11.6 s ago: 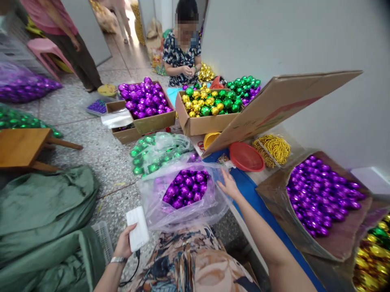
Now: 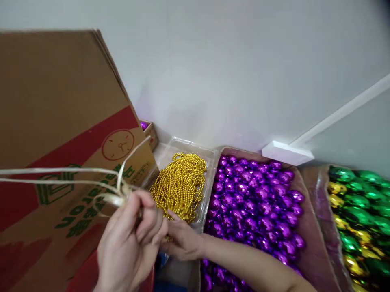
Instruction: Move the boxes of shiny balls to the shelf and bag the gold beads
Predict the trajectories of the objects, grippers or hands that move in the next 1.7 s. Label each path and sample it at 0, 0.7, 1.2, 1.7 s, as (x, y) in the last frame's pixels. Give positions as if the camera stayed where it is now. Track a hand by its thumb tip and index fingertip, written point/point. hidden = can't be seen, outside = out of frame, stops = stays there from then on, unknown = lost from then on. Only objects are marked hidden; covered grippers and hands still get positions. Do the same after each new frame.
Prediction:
bunch of gold bead strands: (179, 186) (188, 208) (184, 208) (187, 206)
tan raffia string: (120, 188) (221, 182) (220, 199) (226, 194)
left hand: (142, 191)/(153, 207) (194, 169)/(193, 160) (195, 171)/(200, 159) (187, 158)/(189, 151)
right hand: (159, 251)/(152, 239) (250, 212)/(247, 237) unknown

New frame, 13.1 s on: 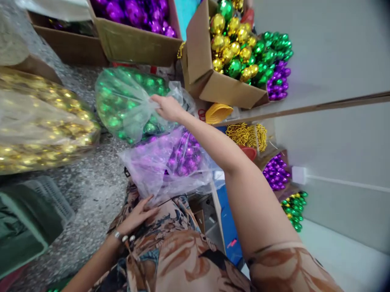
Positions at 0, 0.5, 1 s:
clear plastic bag of green balls: (134, 104) (130, 109) (126, 110)
left hand: (158, 209)/(155, 197) (136, 185)/(136, 182) (119, 80)/(124, 80)
right hand: (160, 110)/(152, 101) (152, 87)/(146, 84) (132, 96)/(117, 79)

